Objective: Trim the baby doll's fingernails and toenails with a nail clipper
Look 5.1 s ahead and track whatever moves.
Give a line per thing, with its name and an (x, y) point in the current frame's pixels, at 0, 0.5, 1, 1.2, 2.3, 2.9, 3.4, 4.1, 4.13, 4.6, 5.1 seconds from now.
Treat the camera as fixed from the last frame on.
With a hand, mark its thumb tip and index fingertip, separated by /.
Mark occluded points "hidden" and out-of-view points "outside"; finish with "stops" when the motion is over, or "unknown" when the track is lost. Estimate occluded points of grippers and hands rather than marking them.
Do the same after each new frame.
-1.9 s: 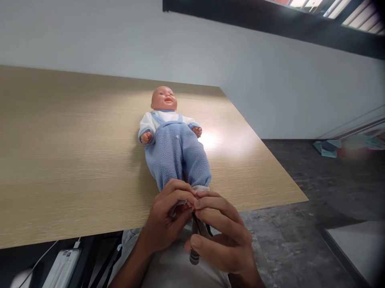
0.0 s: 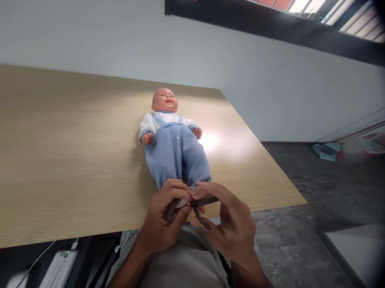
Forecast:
baby doll in blue overalls: (173, 146) (173, 146) (172, 146) (172, 146) (173, 146) (168, 145) (164, 142) (166, 142) (166, 142) (159, 136) (150, 149)
metal nail clipper: (202, 211) (189, 210) (176, 209) (169, 212) (201, 213) (200, 209) (191, 210) (195, 222) (198, 225) (189, 172) (194, 176)
left hand: (189, 204)/(194, 202) (189, 207)/(194, 200) (189, 206)/(188, 210) (186, 208)/(187, 209) (185, 207)/(190, 206) (176, 202)/(179, 202) (177, 177)/(170, 174) (177, 184)/(181, 169) (178, 184)/(182, 169) (167, 181)/(175, 169) (171, 180)/(172, 170)
right hand: (194, 214)/(200, 184) (186, 207)/(176, 192) (172, 206)/(162, 191) (170, 203)/(161, 204) (196, 227)/(197, 195) (199, 220)/(196, 192) (186, 225)/(183, 200) (197, 246)/(187, 211) (200, 252)/(188, 214) (198, 192)/(198, 156) (191, 188)/(186, 169)

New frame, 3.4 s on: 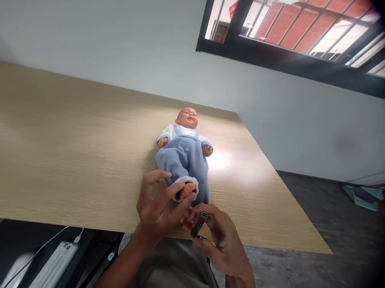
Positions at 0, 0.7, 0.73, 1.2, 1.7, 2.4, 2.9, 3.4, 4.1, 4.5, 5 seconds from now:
baby doll in blue overalls: (184, 157) (184, 157) (184, 157) (179, 150) (171, 161) (176, 168) stops
metal nail clipper: (199, 226) (203, 238) (205, 242) (204, 187) (208, 193) (201, 209) (191, 220) (202, 204) (195, 211) (187, 207) (188, 213)
left hand: (191, 191)/(185, 186) (189, 198)/(194, 184) (189, 197)/(195, 184) (181, 192)/(189, 183) (185, 192)/(188, 183) (189, 193)/(190, 185) (187, 192)/(190, 183) (189, 194)/(190, 183) (188, 193)/(191, 181) stops
right hand: (193, 240)/(192, 214) (203, 263)/(196, 226) (206, 269)/(197, 229) (210, 208)/(215, 175) (202, 204)/(202, 184) (210, 209)/(194, 212) (198, 215)/(194, 223) (202, 205)/(194, 194) (200, 209)/(188, 208) (196, 208)/(186, 217) (194, 212)/(190, 220)

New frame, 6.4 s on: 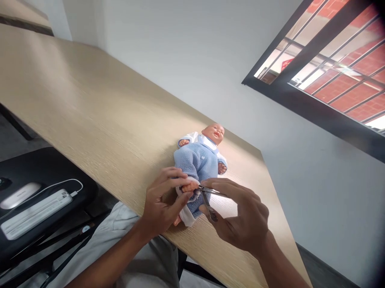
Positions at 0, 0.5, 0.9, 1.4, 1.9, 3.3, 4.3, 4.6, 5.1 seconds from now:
baby doll in blue overalls: (199, 163) (197, 164) (196, 164) (196, 165) (196, 165) (196, 165) (196, 165) (196, 164) (215, 159)
metal nail clipper: (209, 199) (189, 210) (188, 201) (185, 202) (187, 212) (181, 201) (180, 202) (176, 200) (219, 184)
left hand: (190, 190)/(191, 185) (188, 189)/(192, 186) (188, 188)/(192, 185) (186, 189)/(193, 183) (186, 188)/(187, 184) (185, 190)/(184, 186) (185, 189)/(184, 189) (186, 190)/(182, 190) (185, 192)/(198, 189)
right hand: (204, 201)/(206, 189) (194, 202)/(191, 213) (188, 202)/(186, 213) (186, 205)/(177, 209) (192, 204)/(187, 207) (192, 205)/(177, 209) (181, 208)/(173, 213) (176, 211)/(169, 212) (210, 186)/(216, 178)

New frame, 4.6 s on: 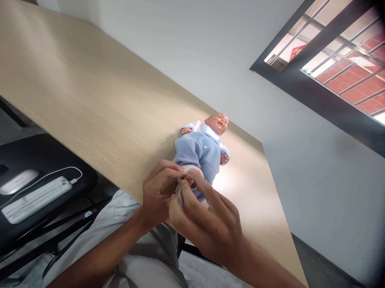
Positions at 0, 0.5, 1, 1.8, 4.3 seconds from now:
baby doll in blue overalls: (200, 154) (220, 150) (217, 145) (214, 135) (210, 130)
metal nail clipper: (180, 190) (226, 174) (212, 166) hidden (210, 126)
left hand: (189, 180)/(186, 180) (189, 183)/(202, 179) (173, 157)/(186, 152) (202, 124)/(205, 123) (203, 126)/(208, 121)
right hand: (179, 200)/(173, 201) (216, 176)/(222, 169) (205, 172)/(206, 156) (208, 144)/(211, 130) (207, 129)/(208, 123)

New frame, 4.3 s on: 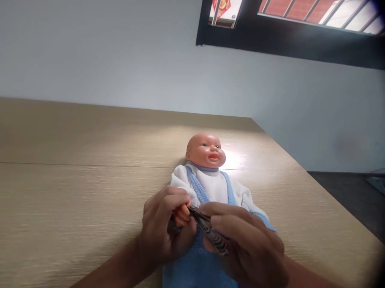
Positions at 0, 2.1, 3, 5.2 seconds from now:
baby doll in blue overalls: (211, 220) (201, 226) stops
metal nail clipper: (209, 228) (199, 235) (211, 227) (200, 243)
left hand: (190, 212)/(194, 206) (191, 205)/(189, 210) (190, 202)/(188, 212) (192, 203)/(185, 217)
right hand: (206, 233)/(201, 231) (215, 265)/(196, 267) (226, 232)/(215, 233) (234, 261)/(200, 250)

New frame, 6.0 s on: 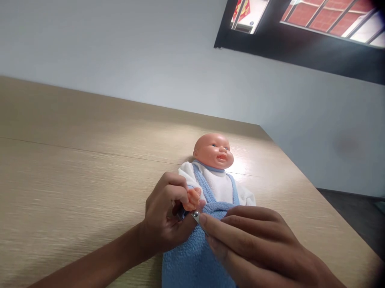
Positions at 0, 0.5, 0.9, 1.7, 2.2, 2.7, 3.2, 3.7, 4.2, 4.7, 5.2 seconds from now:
baby doll in blue overalls: (208, 216) (222, 228) (228, 241) (221, 234) (240, 227) (228, 217) (225, 214) (224, 214) (226, 214) (220, 217) (218, 220)
metal nail clipper: (200, 222) (267, 266) (333, 238) (351, 278) (364, 286) outside (345, 274) (327, 271) (309, 261) (292, 251) (294, 250)
left hand: (199, 199)/(194, 208) (198, 212)/(187, 210) (209, 243)/(193, 240) (269, 252)/(272, 260) (305, 248)/(296, 250) (298, 245)/(294, 246) (290, 241)/(288, 245) (294, 242)/(292, 243) (296, 235)/(297, 243) (289, 232)/(294, 241) (292, 232)/(289, 241)
right hand: (230, 251)/(210, 248) (276, 255)/(256, 238) (336, 245)/(333, 222) (332, 284)/(372, 274) outside (317, 283)/outside (320, 264)/(333, 256) (297, 252)/(311, 240) (291, 248)/(300, 243) (291, 246)/(290, 259) (292, 247)/(293, 259)

